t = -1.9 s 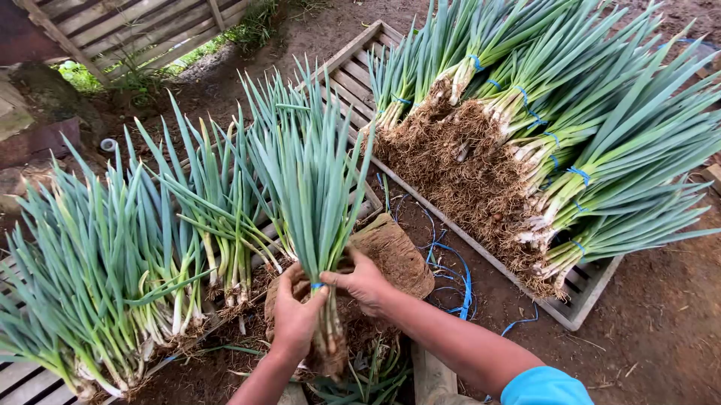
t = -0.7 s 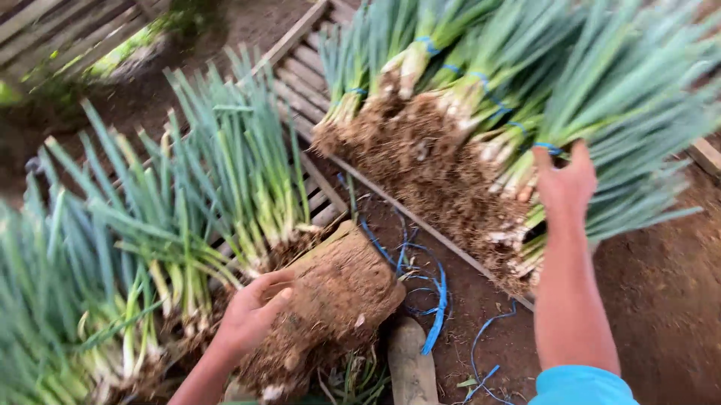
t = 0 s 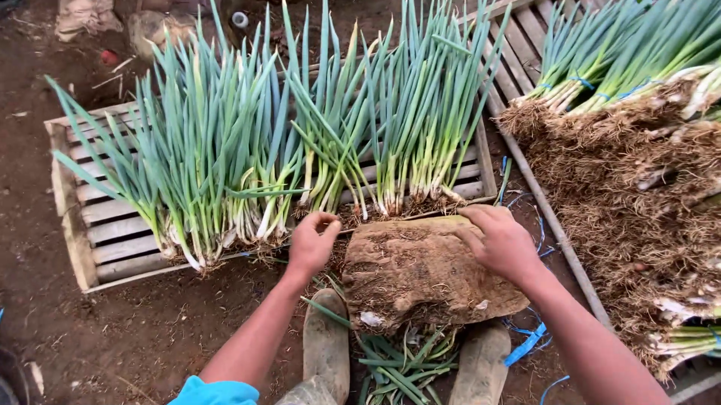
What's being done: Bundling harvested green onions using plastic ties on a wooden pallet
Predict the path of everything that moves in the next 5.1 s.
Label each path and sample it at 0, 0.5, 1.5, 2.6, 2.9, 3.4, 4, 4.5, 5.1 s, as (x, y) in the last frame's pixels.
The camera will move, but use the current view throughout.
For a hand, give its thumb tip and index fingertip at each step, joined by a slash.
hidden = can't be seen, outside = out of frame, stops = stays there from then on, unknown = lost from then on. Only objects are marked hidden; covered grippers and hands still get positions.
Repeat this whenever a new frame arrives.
bunch of green onions: (437, 124) (437, 124) (437, 124) (436, 149) (439, 141) (432, 168) (432, 175) (428, 195) (427, 188)
left hand: (338, 225)/(340, 221) (340, 221)/(340, 217) (368, 215)/(369, 210) (402, 204)/(391, 204) (380, 178)/(390, 182) (392, 211)/(395, 215) (410, 231)/(405, 230) (424, 259)/(428, 255) (416, 250)/(423, 233)
right hand: (459, 232)/(458, 212) (423, 177)/(456, 164) (405, 194)/(431, 179) (430, 200)/(453, 193) (441, 200)/(437, 197) (428, 238)/(449, 208) (427, 249)/(446, 217) (449, 224)/(441, 227) (437, 225)/(430, 210)

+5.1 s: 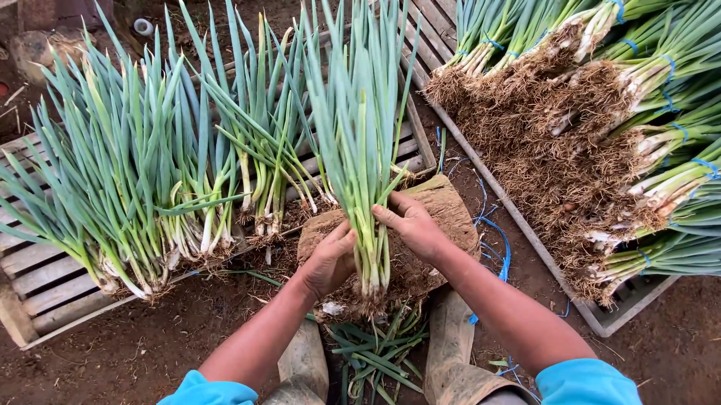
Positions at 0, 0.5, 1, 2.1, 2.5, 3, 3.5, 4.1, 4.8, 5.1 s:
bunch of green onions: (358, 169) (325, 165) (337, 162) (250, 163) (254, 157) (200, 153) (198, 146) (236, 146) (273, 159) (259, 159)
left hand: (357, 231)/(365, 213) (371, 240)/(346, 205) (383, 251)/(339, 210) (316, 227)/(312, 187) (316, 228)/(316, 188) (278, 196)/(268, 189) (271, 192)/(263, 186) (290, 194)/(296, 184) (353, 213)/(334, 197) (332, 209)/(325, 196)
right hand: (371, 203)/(364, 189) (357, 225)/(367, 211) (396, 184)/(398, 179) (365, 253)/(358, 232) (331, 253)/(323, 228) (391, 158)/(392, 149) (366, 167)/(387, 155) (370, 196)/(361, 159) (322, 261)/(327, 224) (342, 234)/(331, 212)

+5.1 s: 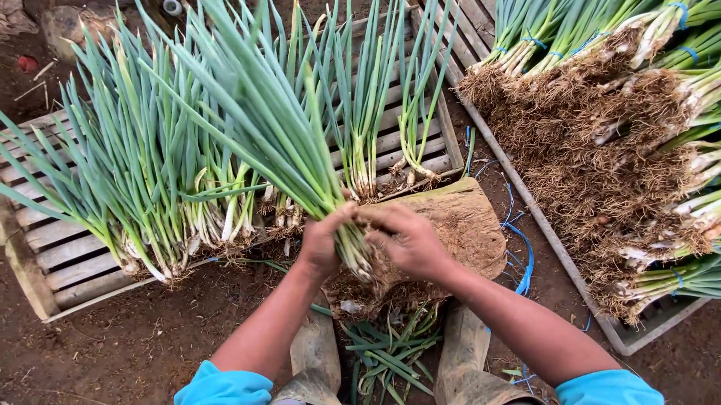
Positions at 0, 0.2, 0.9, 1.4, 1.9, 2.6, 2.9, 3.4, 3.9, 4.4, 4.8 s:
bunch of green onions: (287, 152) (256, 153) (250, 158) (209, 144) (178, 128) (187, 135) (193, 135) (273, 138) (303, 154) (274, 152) (276, 147)
left hand: (359, 207)/(351, 194) (331, 199)/(322, 185) (279, 212)/(320, 178) (305, 198)/(294, 190) (237, 184)/(229, 175) (240, 186)/(233, 175) (271, 186)/(265, 171) (332, 207)/(336, 184) (370, 217)/(366, 200) (361, 203)/(344, 202) (362, 219)/(356, 208)
right hand: (367, 234)/(358, 211) (365, 249)/(363, 206) (354, 261)/(347, 239) (363, 218)/(358, 207) (333, 202)/(330, 201) (321, 188)/(326, 177) (343, 170)/(352, 148) (348, 227)/(339, 204) (360, 243)/(360, 228) (372, 260)/(371, 240) (372, 264)/(365, 252)

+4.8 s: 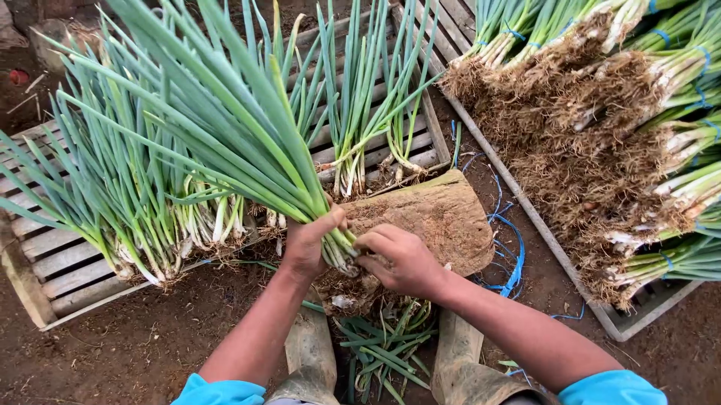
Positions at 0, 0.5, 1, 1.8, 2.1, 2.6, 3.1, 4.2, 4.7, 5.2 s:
bunch of green onions: (259, 146) (355, 131) (457, 178) (267, 147) (314, 150) (337, 142) (344, 156) (360, 173) (373, 176) (358, 172)
blue plastic tie: hidden hidden hidden hidden (495, 205) (494, 193) (515, 171) (431, 290) (428, 292) (391, 250)
left hand: (346, 214)/(340, 203) (356, 230)/(344, 216) (356, 220)/(352, 214) (333, 221)/(327, 210) (359, 239)/(353, 224) (376, 243)/(372, 229) (382, 259)/(373, 238) (396, 253)/(388, 237) (403, 263)/(398, 246) (394, 254)/(380, 245)
right hand: (360, 259)/(353, 247) (354, 242)/(361, 189) (357, 238)/(361, 204) (502, 191)/(505, 173) (493, 227)/(494, 228) (493, 205)/(492, 202) (514, 184)/(517, 184) (386, 233)/(385, 240) (392, 244)/(390, 248) (398, 251)/(399, 258)

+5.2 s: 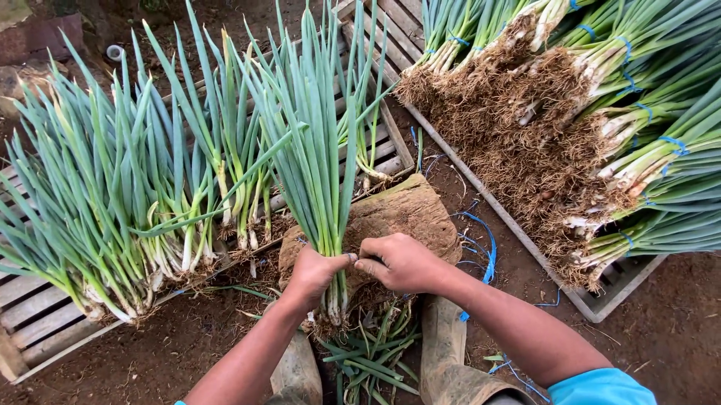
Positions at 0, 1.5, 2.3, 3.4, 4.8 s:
bunch of green onions: (315, 186) (415, 194) (351, 183) (346, 189) (349, 197)
blue plastic tie: (356, 259) (359, 256) (335, 255) (345, 259) (355, 259)
left hand: (359, 262)/(345, 254) (372, 250)/(360, 253) (326, 234)/(344, 241) (325, 241)/(348, 265) (341, 251)/(336, 269)
right hand: (359, 259)/(363, 266) (330, 228)/(336, 224) (339, 208)/(337, 194) (361, 256)/(354, 253) (373, 251)/(379, 261)

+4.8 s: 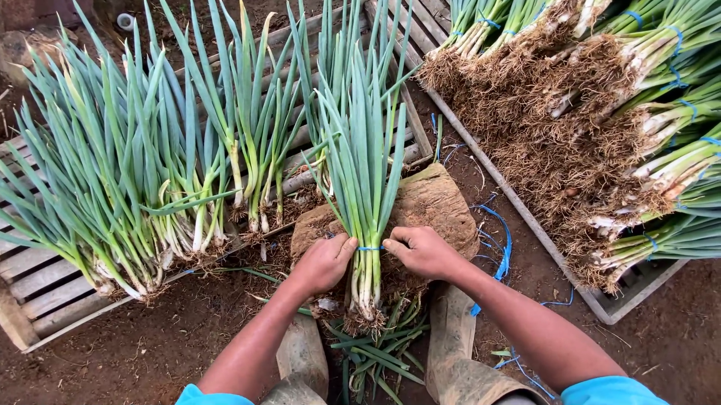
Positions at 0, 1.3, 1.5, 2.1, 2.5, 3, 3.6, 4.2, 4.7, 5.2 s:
bunch of green onions: (365, 186) (363, 180) (364, 180) (366, 179) (368, 171) (366, 171) (366, 170) (349, 177) (338, 173) (350, 172)
blue plastic tie: (368, 249) (366, 240) (363, 240) (369, 240) (371, 238) (375, 236) (380, 234) hidden hidden hidden
left hand: (355, 241)/(348, 258) (337, 246)/(330, 251) (337, 243)/(335, 248) (364, 236)/(361, 243) (374, 228)/(370, 237) (387, 240)/(387, 237) (387, 237)/(383, 237) (393, 243)/(387, 241) (381, 244)/(379, 239) (386, 247)/(374, 258)
right hand: (388, 242)/(392, 252) (394, 240)/(404, 242) (378, 241)/(385, 246) (372, 240)/(381, 245) (387, 234)/(386, 240) (383, 241)/(384, 243) (389, 229)/(386, 227) (395, 229)/(390, 233) (391, 242)/(392, 244) (380, 233)/(374, 225)

